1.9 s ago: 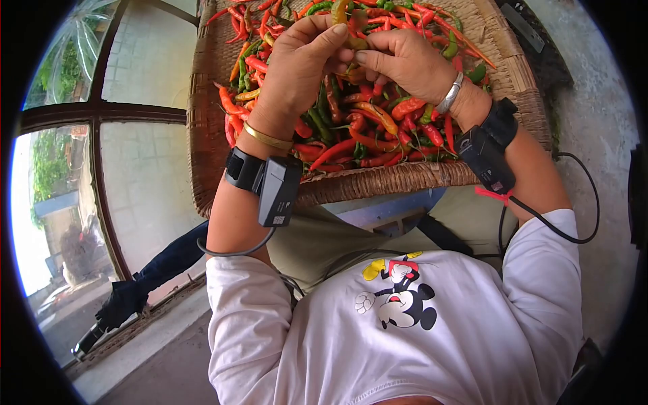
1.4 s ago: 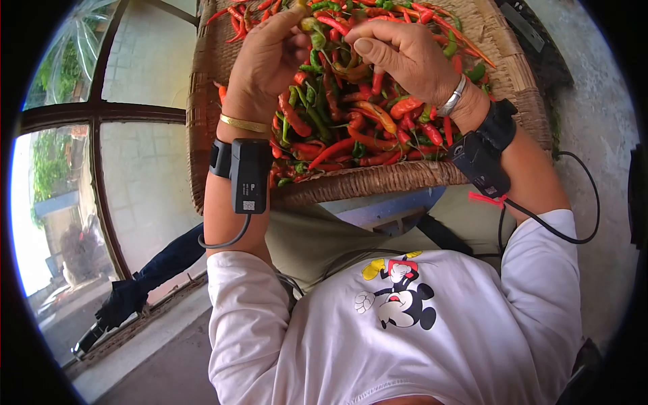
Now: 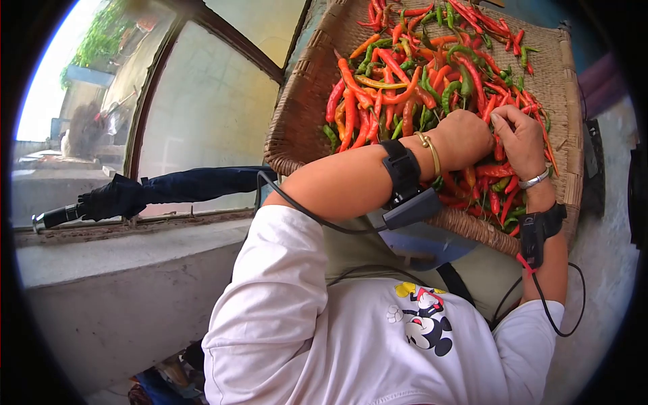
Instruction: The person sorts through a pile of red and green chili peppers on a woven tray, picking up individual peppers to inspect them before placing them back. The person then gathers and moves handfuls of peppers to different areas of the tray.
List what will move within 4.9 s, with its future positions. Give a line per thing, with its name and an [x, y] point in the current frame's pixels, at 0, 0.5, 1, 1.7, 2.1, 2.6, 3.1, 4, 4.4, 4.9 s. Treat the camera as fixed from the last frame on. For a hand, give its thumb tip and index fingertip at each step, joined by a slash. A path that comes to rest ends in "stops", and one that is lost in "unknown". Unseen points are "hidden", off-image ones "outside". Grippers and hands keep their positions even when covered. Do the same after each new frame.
light green chili pepper: hidden hidden [515, 106] [470, 33] [442, 23] stops
left hand: [474, 148]/[471, 148] [495, 129]/[489, 121] [502, 127]/[504, 100] [459, 23]/[465, 26] [480, 124]/[489, 110] [479, 121]/[489, 109] [483, 59]/[487, 46] [460, 36]/[457, 32] [478, 107]/[482, 101] [497, 116]/[503, 97]
right hand: [495, 115]/[494, 116] [501, 121]/[494, 108] [533, 98]/[526, 92] [545, 97]/[526, 94] [525, 97]/[513, 102] [512, 105]/[507, 107] [512, 101]/[501, 102] [519, 100]/[509, 99] [491, 137]/[488, 125] [524, 102]/[518, 102]

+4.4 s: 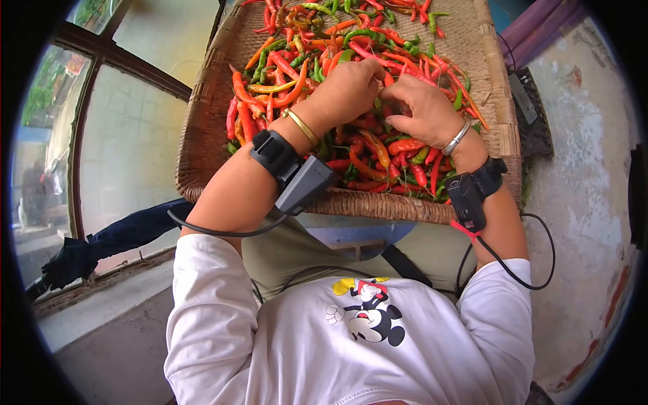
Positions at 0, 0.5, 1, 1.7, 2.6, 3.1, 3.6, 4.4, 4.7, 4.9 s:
red chili pepper: hidden [396, 76] [376, 45] hidden hidden hidden hidden hidden hidden hidden
long orange chili pepper: [296, 90] [296, 90] hidden hidden [386, 46] [373, 56] hidden hidden hidden hidden
long red chili pepper: [407, 103] [407, 103] [407, 103] [407, 103] [407, 103] [407, 103] [407, 103] [408, 106] [406, 68] [380, 55]
left hand: [375, 84]/[380, 77] [396, 87]/[399, 66] [384, 56]/[382, 67] [319, 86]/[281, 89] [334, 10]/[348, 27] [374, 49]/[384, 59] outside/[327, 1] [396, 99]/[395, 94] [411, 92]/[408, 95] [383, 56]/[384, 68]
right hand: [394, 111]/[389, 99] [421, 64]/[415, 66] [442, 54]/[420, 59] [420, 63]/[404, 71] [441, 58]/[423, 67] [425, 70]/[406, 69] [435, 55]/[417, 58] [397, 91]/[401, 95] [413, 64]/[404, 65] [389, 90]/[393, 104]

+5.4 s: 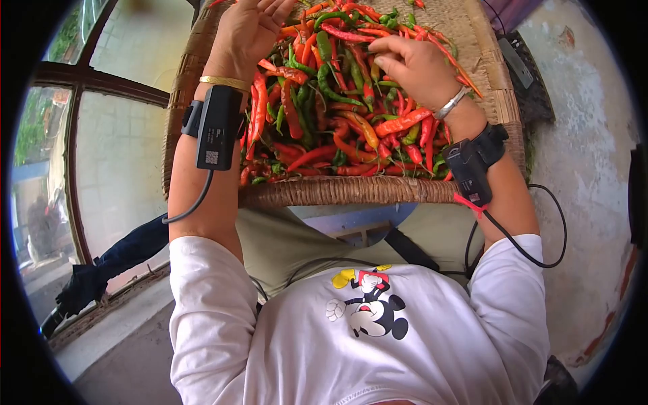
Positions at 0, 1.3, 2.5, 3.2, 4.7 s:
left hand: outside [337, 28]/[352, 31] [361, 61]/[367, 48] outside [367, 50]/[378, 36]
right hand: [383, 57]/[377, 47] [369, 54]/[369, 58] [381, 37]/[380, 36] [408, 24]/[392, 34] [378, 46]/[363, 61]

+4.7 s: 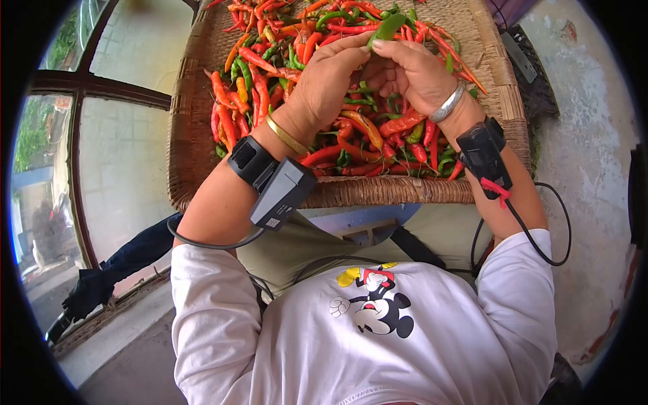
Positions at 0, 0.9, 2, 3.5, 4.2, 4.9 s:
left hand: [368, 48]/[379, 34] outside [368, 66]/[367, 55] [342, 47]/[349, 32] [368, 33]/[356, 51] [333, 60]/[329, 54]
right hand: [379, 44]/[365, 60] [381, 35]/[370, 42] [379, 45]/[374, 57] [373, 45]/[362, 43] [382, 36]/[379, 54] [368, 52]/[370, 51]

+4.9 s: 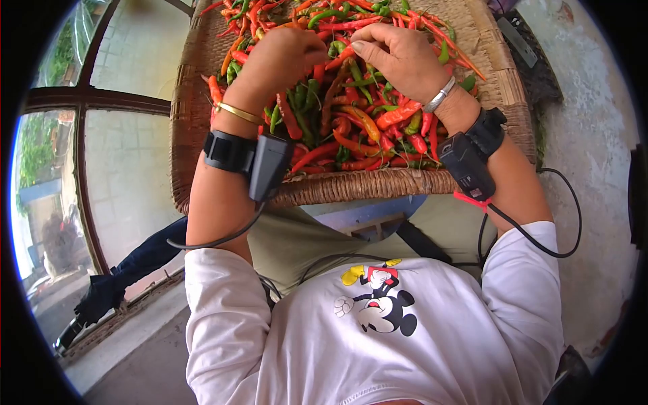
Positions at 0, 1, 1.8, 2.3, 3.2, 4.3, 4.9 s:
short green chili pepper: hidden hidden [325, 39] [331, 24] hidden hidden hidden
left hand: [323, 56]/[318, 51] [360, 68]/[357, 21] [266, 12]/[260, 10] [325, 48]/[316, 35] outside [357, 64]/[351, 46] [286, 26]/[288, 4]
right hand: [355, 45]/[358, 45] [349, 55]/[355, 48] [379, 18]/[378, 33] [360, 42]/[361, 54] [387, 15]/[369, 30] [396, 9]/[386, 24] [407, 0]/[382, 12]

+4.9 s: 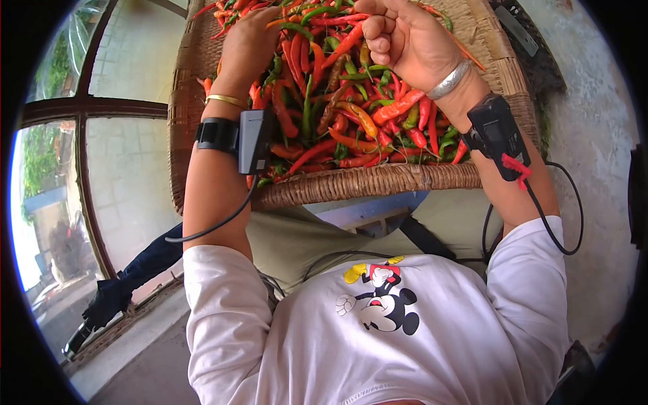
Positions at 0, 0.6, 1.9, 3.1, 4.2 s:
bunch of red chili peppers: hidden hidden [307, 40] [340, 3] hidden
left hand: [276, 25]/[278, 3] outside [311, 45]/[297, 38] [352, 21]/[348, 10] [375, 58]/[390, 74]
right hand: outside/[369, 4] [351, 24]/[348, 35] [357, 25]/[356, 41] [352, 51]/[356, 61] [369, 19]/[368, 13]

